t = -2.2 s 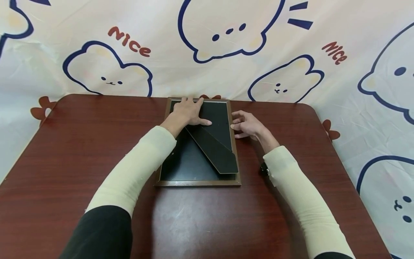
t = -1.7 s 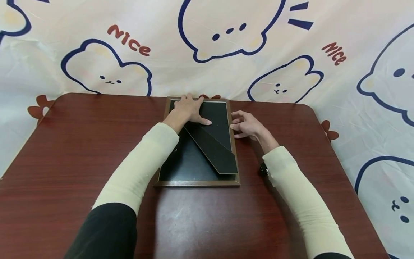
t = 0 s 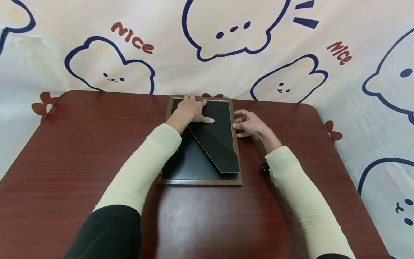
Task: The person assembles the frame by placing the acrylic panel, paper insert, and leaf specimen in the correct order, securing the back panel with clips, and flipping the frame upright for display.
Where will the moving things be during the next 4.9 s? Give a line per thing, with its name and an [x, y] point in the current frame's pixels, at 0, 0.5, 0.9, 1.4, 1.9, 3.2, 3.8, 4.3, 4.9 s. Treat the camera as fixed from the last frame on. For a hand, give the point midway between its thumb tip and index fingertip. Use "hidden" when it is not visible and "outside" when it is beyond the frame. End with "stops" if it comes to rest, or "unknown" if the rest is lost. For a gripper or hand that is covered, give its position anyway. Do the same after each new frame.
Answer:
left hand: [205, 111] [205, 110] [205, 110] [204, 110] [195, 108] [162, 120] stops

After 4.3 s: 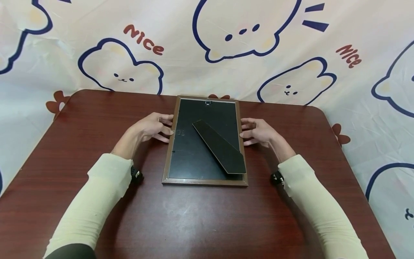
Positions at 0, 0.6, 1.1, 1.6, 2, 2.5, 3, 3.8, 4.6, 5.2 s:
wooden picture frame with leaves: [206, 140] [207, 139] [207, 138] [207, 134] [207, 129] [207, 124] [208, 117] [208, 108] [209, 100] [210, 96]
left hand: [170, 124] [170, 124] [170, 122] [170, 118] [168, 114] [166, 108] [165, 102] [163, 94] [163, 87] [162, 84]
right hand: [237, 127] [237, 126] [238, 125] [238, 121] [239, 117] [241, 111] [243, 106] [245, 98] [248, 92] [249, 88]

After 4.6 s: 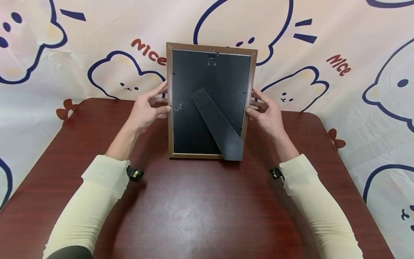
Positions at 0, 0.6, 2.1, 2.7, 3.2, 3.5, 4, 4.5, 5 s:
wooden picture frame with leaves: [209, 106] [209, 101] [212, 91] [212, 88] [213, 88] [212, 88] [213, 89] [213, 90] [213, 92]
left hand: [166, 94] [165, 91] [166, 85] [166, 83] [165, 85] [166, 85] [166, 86] [164, 89] [164, 95]
right hand: [245, 98] [245, 94] [248, 90] [248, 89] [249, 91] [241, 105] [226, 118] [225, 125] [224, 133]

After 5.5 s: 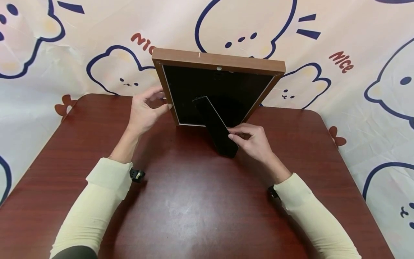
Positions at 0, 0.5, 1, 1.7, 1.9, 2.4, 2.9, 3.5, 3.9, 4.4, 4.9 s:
wooden picture frame with leaves: [215, 92] [216, 94] [218, 96] [221, 97] [222, 97] [223, 95] [227, 93] [233, 91] [237, 91] [240, 90] [247, 93]
left hand: [166, 96] [168, 100] [169, 103] [170, 106] [172, 105] [174, 104] [178, 105] [186, 111] [197, 116] [212, 121] [220, 126]
right hand: [225, 134] [224, 138] [228, 140] [260, 99] [259, 99] [261, 98] [244, 98] [217, 95] [213, 88] [230, 83] [242, 86]

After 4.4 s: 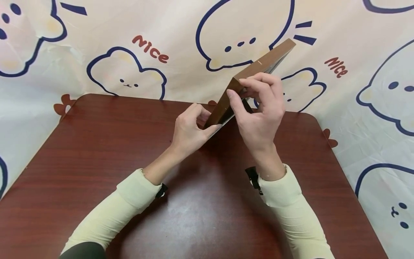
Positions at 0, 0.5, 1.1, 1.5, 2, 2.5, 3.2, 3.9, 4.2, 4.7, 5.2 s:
wooden picture frame with leaves: [239, 92] [246, 95] [247, 100] [246, 98] [253, 98] [249, 98] [240, 97] [240, 97] [238, 97] [236, 96] [233, 97]
left hand: [211, 122] [219, 127] [235, 73] [251, 62] [262, 65] [243, 62] [216, 58] [205, 63] [200, 64] [191, 67] [188, 69]
right hand: [230, 85] [241, 88] [246, 92] [249, 93] [256, 94] [272, 96] [276, 93] [285, 91] [286, 90] [288, 85] [291, 79]

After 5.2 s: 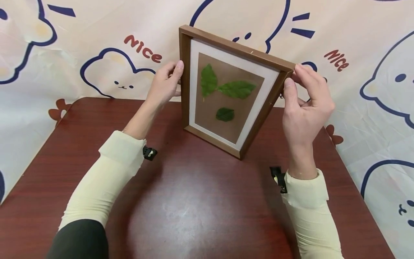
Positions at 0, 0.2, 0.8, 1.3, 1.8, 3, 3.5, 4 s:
wooden picture frame with leaves: [228, 95] [224, 96] [212, 99] [207, 102] [206, 100] [205, 103] stops
left hand: [181, 68] [175, 71] [162, 77] [157, 83] [156, 80] [156, 81] stops
right hand: [288, 72] [285, 68] [265, 61] [257, 56] [254, 55] [255, 60] [254, 64] [250, 69]

